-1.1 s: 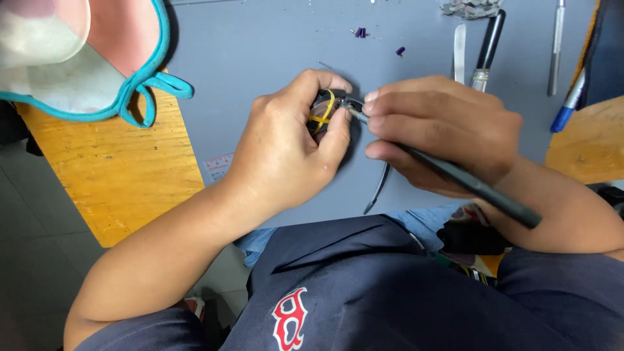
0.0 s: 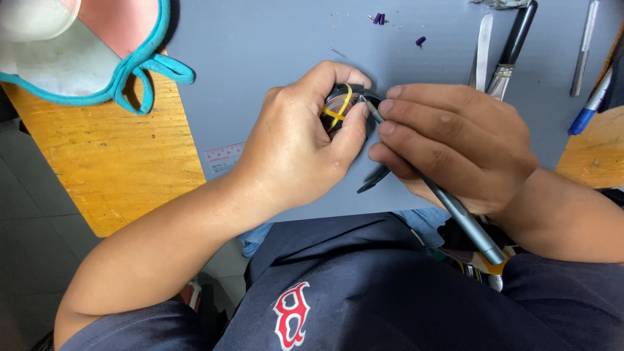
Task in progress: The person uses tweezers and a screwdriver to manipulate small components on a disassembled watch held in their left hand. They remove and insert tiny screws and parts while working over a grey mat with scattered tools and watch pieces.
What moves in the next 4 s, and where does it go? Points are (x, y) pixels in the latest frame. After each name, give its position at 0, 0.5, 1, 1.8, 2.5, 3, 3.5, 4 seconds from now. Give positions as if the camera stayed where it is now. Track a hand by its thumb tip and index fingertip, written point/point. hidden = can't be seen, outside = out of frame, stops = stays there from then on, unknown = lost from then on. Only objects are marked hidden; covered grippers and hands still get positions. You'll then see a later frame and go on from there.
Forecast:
black watch with yellow bands: (343, 106) (343, 108) (343, 108) (350, 112) (354, 107) (357, 123) (365, 130) (364, 134)
grey precision screwdriver: (433, 184) (435, 187) (432, 187) (446, 189) (549, 140) (451, 109) (424, 126) (424, 127)
left hand: (360, 109)/(366, 98) (359, 112)/(366, 101) (360, 113)/(368, 97) (364, 112)/(374, 101) (369, 106)/(376, 100) (378, 118)/(381, 104) (378, 125)/(390, 105) (378, 130)/(386, 108)
right hand: (371, 148)/(382, 130) (375, 152)/(388, 130) (374, 148)/(385, 135) (376, 148)/(387, 132) (491, 155)/(469, 124) (396, 132)/(396, 97) (399, 117)/(410, 133) (396, 123)/(415, 135)

